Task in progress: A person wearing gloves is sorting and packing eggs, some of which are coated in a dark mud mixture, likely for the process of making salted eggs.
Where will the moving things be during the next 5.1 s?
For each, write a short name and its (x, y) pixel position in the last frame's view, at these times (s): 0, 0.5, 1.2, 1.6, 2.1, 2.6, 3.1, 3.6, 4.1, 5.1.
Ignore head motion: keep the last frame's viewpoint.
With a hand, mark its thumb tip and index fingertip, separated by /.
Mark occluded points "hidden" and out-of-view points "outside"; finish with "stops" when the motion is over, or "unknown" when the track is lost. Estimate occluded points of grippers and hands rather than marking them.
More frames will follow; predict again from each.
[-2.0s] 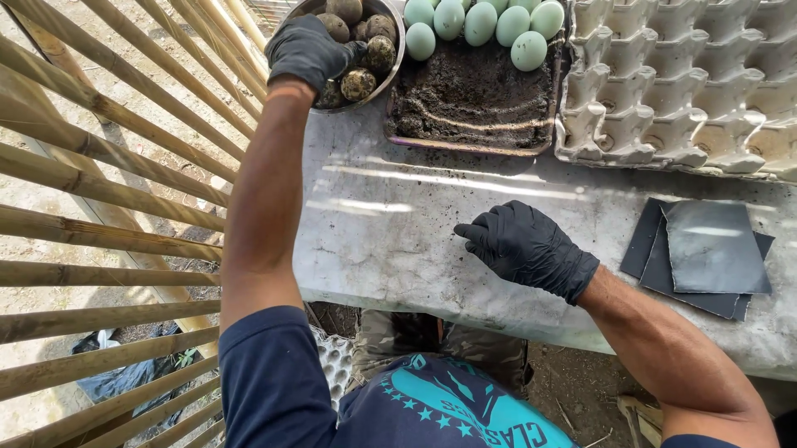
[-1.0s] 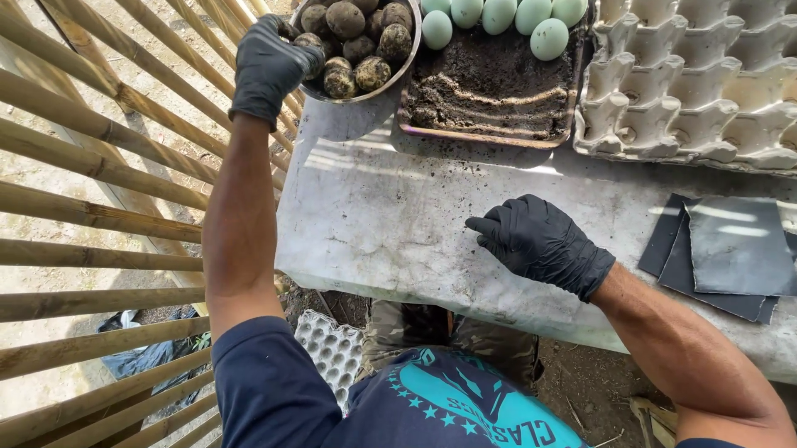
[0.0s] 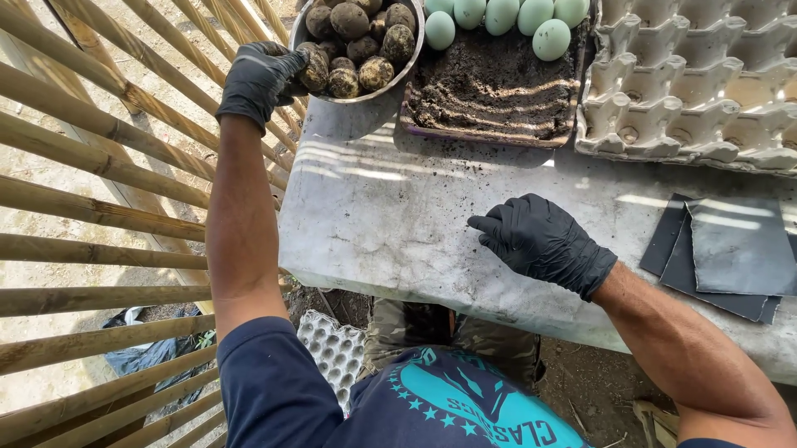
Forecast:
duck egg (pale green, gets mud-coated): (552, 40) (552, 40) (556, 42) (552, 65) (548, 92) (529, 90) (511, 87) (492, 85) (490, 86) (485, 88)
left hand: (308, 50)/(297, 60) (291, 16)/(275, 21) (515, 46)/(574, 22) (536, 81)/(563, 67) (541, 109)/(540, 110) (561, 94)/(558, 78) (512, 95)/(543, 92) (501, 100)/(503, 60) (513, 111)/(492, 106) (492, 72)/(485, 44)
right hand: (483, 236)/(474, 221) (480, 237)/(470, 223) (478, 239)/(474, 224) (475, 240)/(475, 226) (475, 238)/(475, 228) (480, 240)/(470, 224) (592, 152)/(572, 156) (744, 104)/(715, 67) (634, 129)/(618, 93) (607, 127)/(601, 108)

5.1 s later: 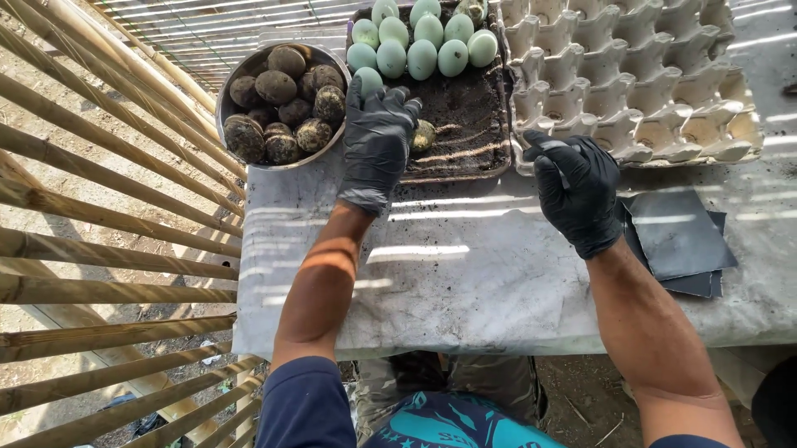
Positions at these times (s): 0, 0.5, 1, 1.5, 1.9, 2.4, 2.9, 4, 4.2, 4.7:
duck egg (pale green, gets mud-coated): (421, 136) (429, 120) (436, 119) (433, 127) (430, 134) (442, 107) (450, 126) hidden hidden hidden
left hand: (423, 117)/(411, 94) (423, 120)/(415, 120) (426, 110)/(419, 106) (481, 102)/(472, 103) (425, 148)/(418, 130) (441, 94)/(444, 84) (468, 115)/(479, 95) (478, 149)/(478, 140) (478, 143)/(478, 141) (480, 134)/(473, 146)
right hand: (539, 156)/(529, 139) (536, 156)/(525, 135) (540, 155)/(529, 134) (541, 152)/(533, 131) stops

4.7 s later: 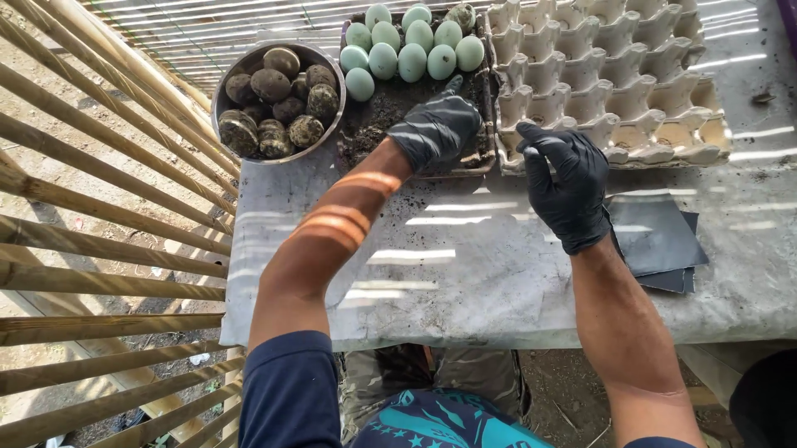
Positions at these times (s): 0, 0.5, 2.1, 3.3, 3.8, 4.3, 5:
duck egg (pale green, gets mud-coated): hidden (432, 130) (417, 134) hidden hidden hidden (440, 149)
left hand: (469, 134)/(463, 146) (445, 139)/(446, 133) (401, 125)/(401, 126) (453, 144)/(461, 123) (448, 144)/(446, 119) (438, 131)/(437, 130) (455, 137)/(456, 127)

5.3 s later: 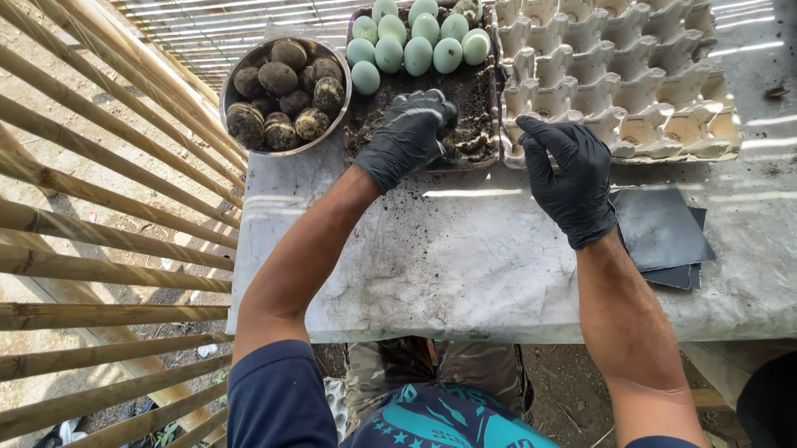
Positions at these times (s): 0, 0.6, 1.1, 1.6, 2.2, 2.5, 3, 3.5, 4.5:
duck egg (pale green, gets mud-coated): (431, 141) (405, 140) (416, 137) (433, 139) (455, 141) (451, 129) (444, 107) (430, 119) (400, 145)
left hand: (446, 153)/(447, 129) (408, 152)/(408, 132) (417, 146)/(416, 129) (417, 123)/(434, 116) (455, 161)/(458, 142) (443, 117)/(455, 112) (431, 87)/(440, 81) (438, 92)/(427, 82) (414, 136)/(396, 139)

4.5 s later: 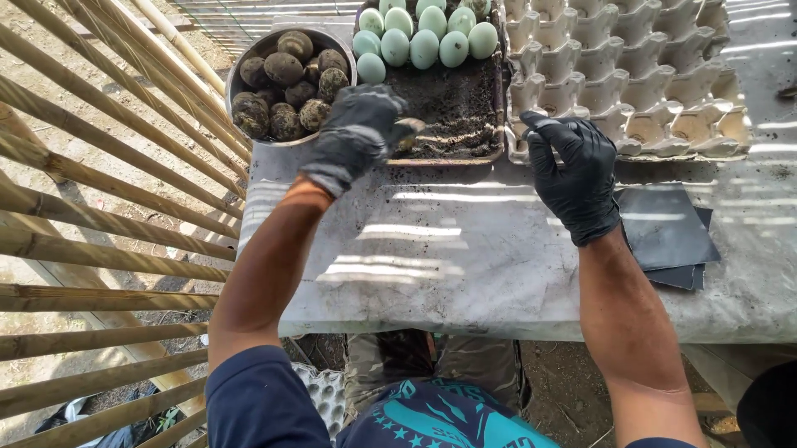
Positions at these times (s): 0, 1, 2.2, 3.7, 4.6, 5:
duck egg (pale green, gets mud-coated): (402, 137) (423, 119) hidden (422, 130) (415, 136) (439, 135)
left hand: (417, 128)/(398, 131) (414, 109)/(417, 94) (450, 117)/(464, 72) (445, 88)/(425, 112) (427, 138)/(417, 130) (451, 119)/(443, 110)

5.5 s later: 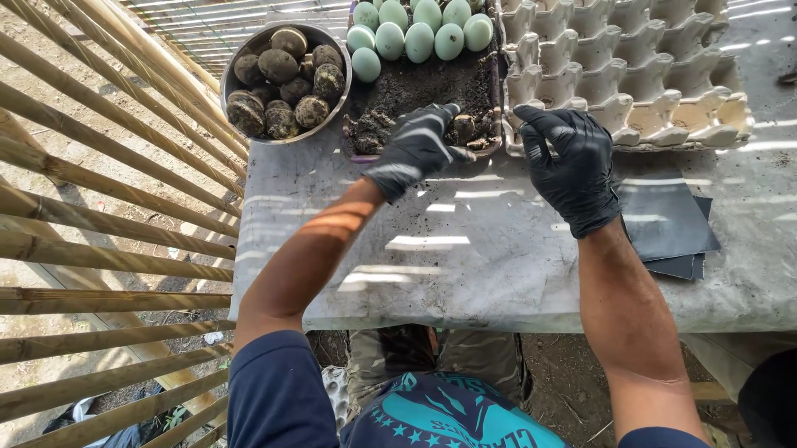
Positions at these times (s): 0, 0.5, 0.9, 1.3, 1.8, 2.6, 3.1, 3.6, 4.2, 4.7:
duck egg (pale green, gets mud-coated): (462, 128) (446, 106) (445, 98) (444, 89) (446, 95) (442, 91) hidden hidden (403, 121) (408, 131)
left hand: (467, 158)/(461, 111) (448, 100)/(441, 69) (472, 107)/(450, 77) (464, 78)/(447, 56) (465, 75)/(453, 64) (460, 74)/(457, 75) (464, 98)/(449, 104) (435, 89)/(449, 76) (402, 88)/(401, 92) (424, 146)/(389, 132)

